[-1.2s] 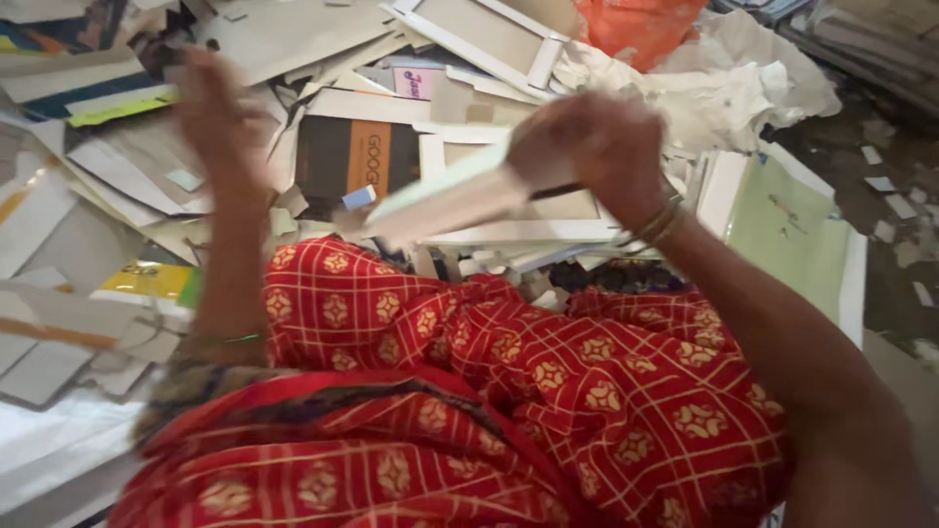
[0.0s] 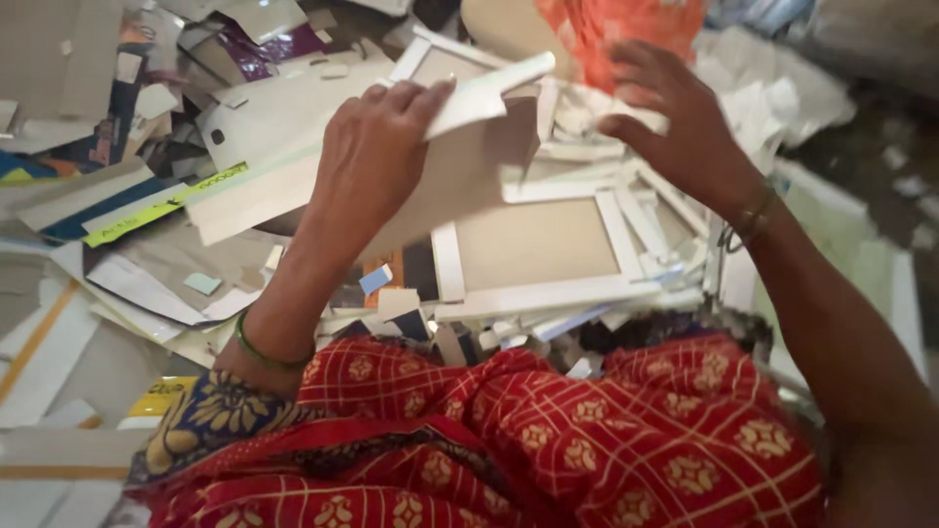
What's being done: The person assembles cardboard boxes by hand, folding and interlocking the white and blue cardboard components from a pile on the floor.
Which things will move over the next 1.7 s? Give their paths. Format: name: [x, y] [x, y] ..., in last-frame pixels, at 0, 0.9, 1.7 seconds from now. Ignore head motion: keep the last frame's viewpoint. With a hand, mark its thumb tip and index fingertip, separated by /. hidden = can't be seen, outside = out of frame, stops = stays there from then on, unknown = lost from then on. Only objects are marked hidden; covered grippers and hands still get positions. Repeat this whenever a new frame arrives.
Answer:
grey cardboard piece with white flap: [403, 164] [467, 249] [475, 263]
left hand: [418, 122]/[442, 78] [463, 237]/[462, 239] [460, 177]/[464, 170]
right hand: [609, 133]/[618, 91] [498, 222]/[494, 221] [484, 171]/[476, 168]

